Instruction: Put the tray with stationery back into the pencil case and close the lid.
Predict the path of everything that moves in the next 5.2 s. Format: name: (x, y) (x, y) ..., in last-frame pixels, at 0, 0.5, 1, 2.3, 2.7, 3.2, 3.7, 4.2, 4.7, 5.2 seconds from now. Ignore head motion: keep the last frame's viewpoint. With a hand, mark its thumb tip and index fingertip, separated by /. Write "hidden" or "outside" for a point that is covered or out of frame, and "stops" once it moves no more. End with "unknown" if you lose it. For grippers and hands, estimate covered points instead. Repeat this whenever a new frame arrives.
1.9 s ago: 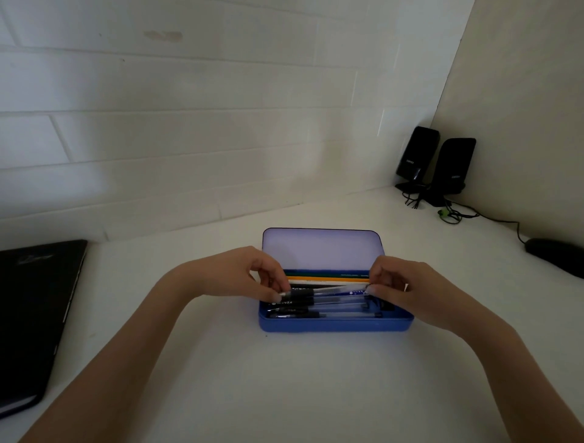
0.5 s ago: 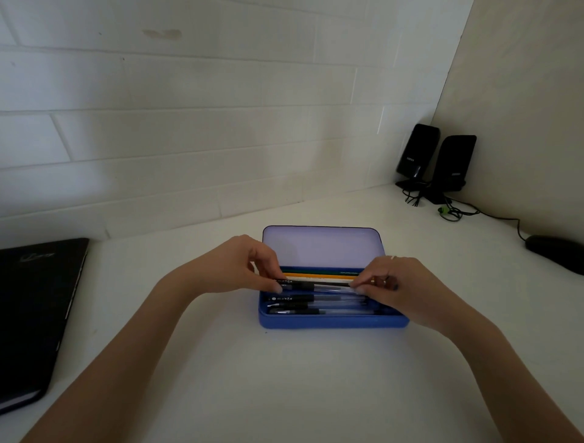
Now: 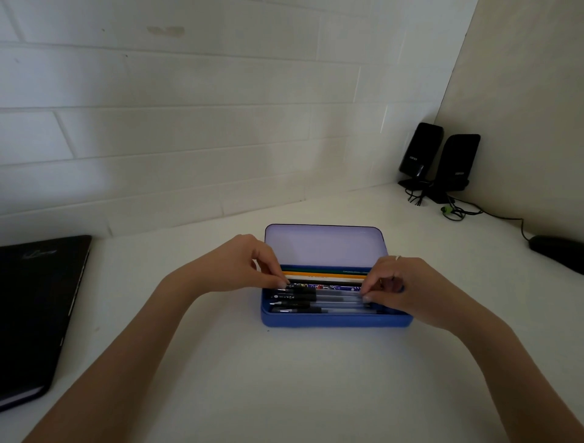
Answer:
clear pen with black grip: (325, 311) (325, 311) (325, 311) (325, 311) (325, 311) (328, 306) (338, 295) (328, 302) (324, 303) (323, 304)
right hand: (361, 298)/(359, 298) (356, 296)/(356, 297) (374, 305)/(374, 300) (366, 304)/(366, 305) (362, 316)/(368, 298) (365, 307)/(370, 309) (377, 296)/(383, 299) (363, 303)/(359, 301) (357, 303)/(348, 303) (375, 284)/(361, 284)

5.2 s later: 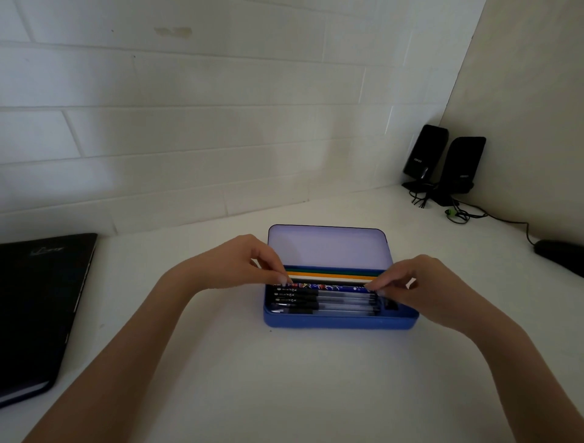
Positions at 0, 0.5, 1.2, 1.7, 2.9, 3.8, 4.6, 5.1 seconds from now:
left hand: (287, 280)/(290, 281) (283, 283)/(279, 273) (281, 282)/(275, 272) (282, 279)/(270, 269) (283, 278)/(269, 267) (280, 280)/(271, 267) stops
right hand: (378, 286)/(364, 285) (382, 281)/(364, 286) (386, 280)/(355, 284) (388, 275)/(359, 270) (417, 272)/(383, 272) (420, 271)/(388, 274) (417, 266)/(394, 272) (370, 294)/(385, 294)

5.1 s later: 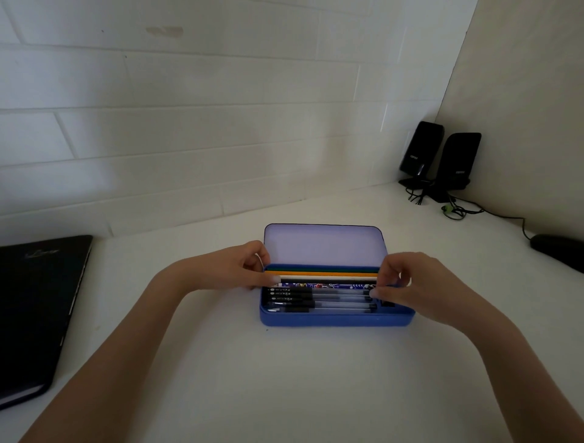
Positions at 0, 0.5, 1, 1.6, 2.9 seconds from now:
blue tin pencil case with printed lid: (334, 294) (334, 293) (337, 296) (334, 298) (159, 236)
left hand: (280, 280)/(270, 270) (270, 243)/(269, 233) (313, 265)/(315, 270) (310, 264)/(313, 254) (144, 249)/(132, 220)
right hand: (366, 291)/(381, 291) (370, 254)/(384, 233) (372, 250)/(363, 258) (363, 261)/(358, 264) (167, 241)/(149, 218)

